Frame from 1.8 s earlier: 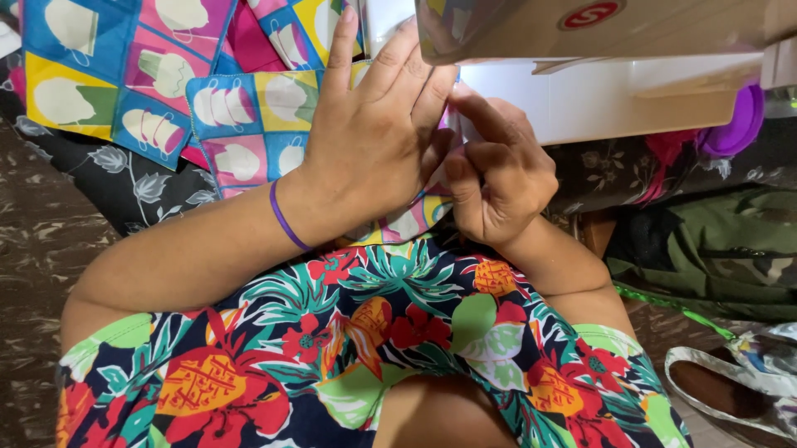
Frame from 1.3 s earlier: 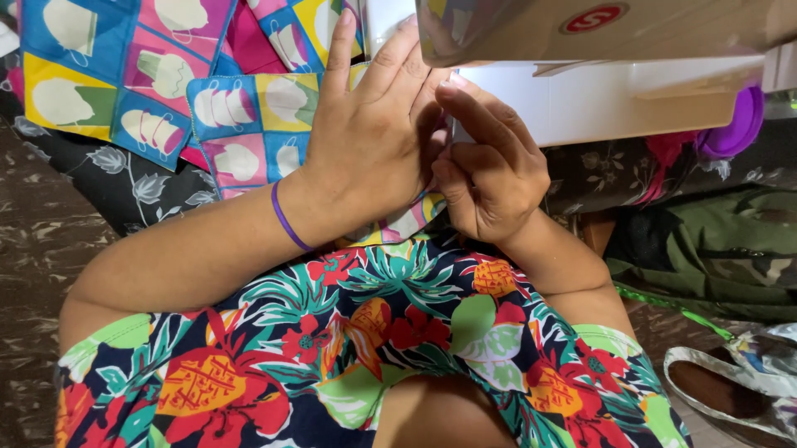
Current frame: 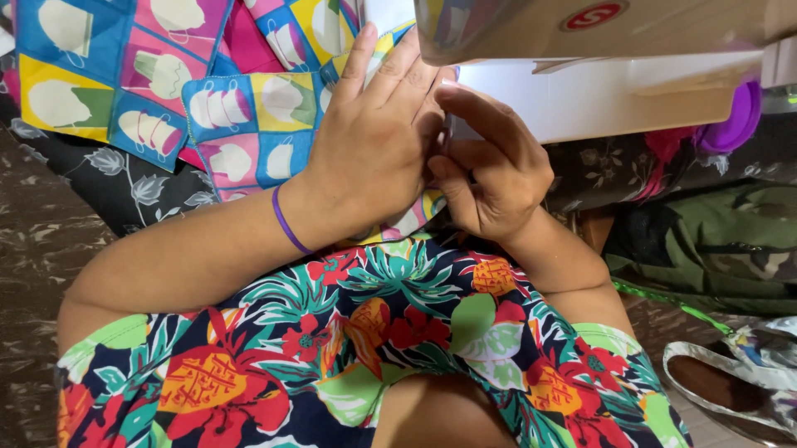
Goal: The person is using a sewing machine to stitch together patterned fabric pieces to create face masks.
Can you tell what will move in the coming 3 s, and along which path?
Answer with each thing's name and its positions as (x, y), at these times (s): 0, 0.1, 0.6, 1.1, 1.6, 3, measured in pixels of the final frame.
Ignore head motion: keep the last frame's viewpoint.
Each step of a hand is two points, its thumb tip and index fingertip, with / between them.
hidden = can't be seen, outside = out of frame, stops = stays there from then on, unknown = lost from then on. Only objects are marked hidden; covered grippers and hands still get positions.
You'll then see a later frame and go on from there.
colorful mask-print fabric piece: (303, 144) (303, 144) (303, 144) (303, 143) (304, 144) (364, 160)
left hand: (437, 127)/(453, 77) (439, 127)/(454, 73) (456, 131)/(456, 69) (448, 126)/(454, 69) (443, 125)/(454, 69) (383, 83)/(373, 65)
right hand: (443, 161)/(454, 157) (443, 163)/(454, 157) (460, 156)/(467, 159) (455, 158)/(457, 155) (448, 156)/(452, 152) (477, 148)/(483, 159)

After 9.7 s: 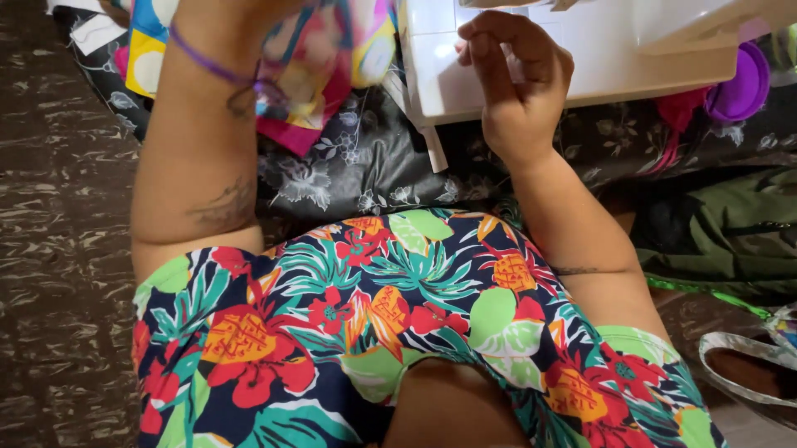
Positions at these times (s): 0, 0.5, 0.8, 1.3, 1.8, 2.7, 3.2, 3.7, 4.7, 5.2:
colorful mask-print fabric piece: (356, 98) (360, 47) (363, 16) (334, 25) (335, 100) (422, 160) (437, 147) (426, 142) (422, 141) (444, 134)
right hand: (479, 36)/(465, 34) (465, 26)/(451, 24) (459, 22)/(447, 21) (422, 122)/(416, 113) (438, 206)/(437, 171) (503, 62)/(528, 74) (496, 28)/(551, 49) (496, 24)/(522, 59) (512, 31)/(518, 44) (563, 30)/(580, 31)

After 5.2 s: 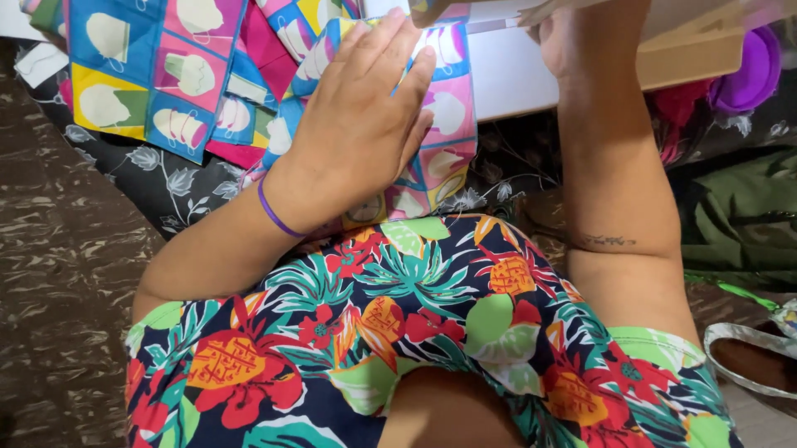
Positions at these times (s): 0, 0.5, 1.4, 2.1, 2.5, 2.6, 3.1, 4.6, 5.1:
colorful mask-print fabric piece: (417, 137) (419, 133) (387, 140) (392, 135) (390, 139) (390, 140) (392, 138) (386, 139) (387, 132)
left hand: (430, 112)/(431, 54) (427, 107)/(426, 49) (442, 90)/(441, 36) (439, 95)/(439, 32) (438, 94)/(432, 50) (438, 94)/(430, 51) (438, 96)/(431, 50) (439, 79)/(416, 57) (443, 88)/(439, 42)
right hand: (554, 5)/(572, 4) outside (447, 124)/(457, 144) (453, 126)/(458, 140) (456, 125)/(460, 140) (455, 126)/(459, 139) (454, 125)/(459, 137) (447, 115)/(454, 121) (457, 116)/(463, 126)

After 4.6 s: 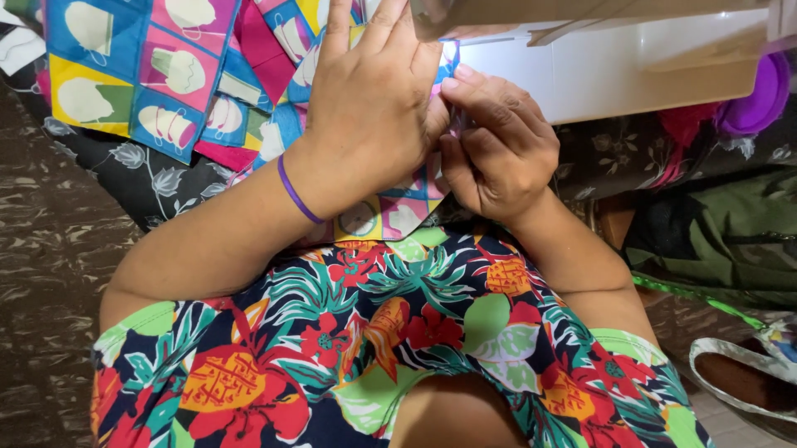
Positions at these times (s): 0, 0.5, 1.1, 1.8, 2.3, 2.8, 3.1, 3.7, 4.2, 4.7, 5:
colorful mask-print fabric piece: (386, 152) (387, 146) (382, 149) (380, 148) (378, 149) (376, 142) (368, 134) (364, 124) (363, 122) stops
left hand: (444, 91)/(421, 66) (448, 101)/(447, 53) (445, 105)/(454, 54) (447, 106)/(446, 47) (444, 100)/(438, 51) (441, 100)/(435, 56) (458, 94)/(442, 52) (452, 109)/(456, 51) (453, 107)/(455, 45) (449, 109)/(455, 35) (454, 106)/(460, 36)
right hand: (452, 133)/(458, 138) (463, 135)/(468, 144) (457, 139)/(464, 145) (455, 136)/(460, 132) (457, 135)/(457, 126) (456, 133)/(462, 140) (459, 120)/(457, 122) (464, 121)/(476, 139) (465, 120)/(479, 136) (455, 118)/(463, 129) (455, 119)/(467, 129)

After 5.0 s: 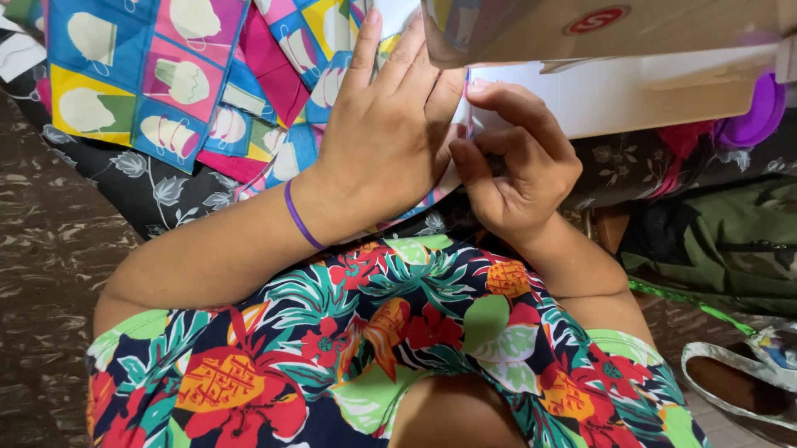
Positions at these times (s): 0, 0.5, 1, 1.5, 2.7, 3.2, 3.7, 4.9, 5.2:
left hand: (461, 122)/(469, 54) (467, 122)/(465, 50) (452, 122)/(452, 76) (451, 120)/(449, 73) (457, 104)/(434, 44) (456, 102)/(430, 37) (452, 98)/(428, 25) (448, 81)/(411, 51) (445, 78)/(409, 50)
right hand: (465, 138)/(475, 147) (462, 139)/(475, 153) (460, 136)/(467, 148) (457, 133)/(467, 147) (460, 125)/(473, 135) (457, 123)/(482, 149) (451, 127)/(480, 149) (445, 123)/(472, 149) (446, 123)/(472, 148)

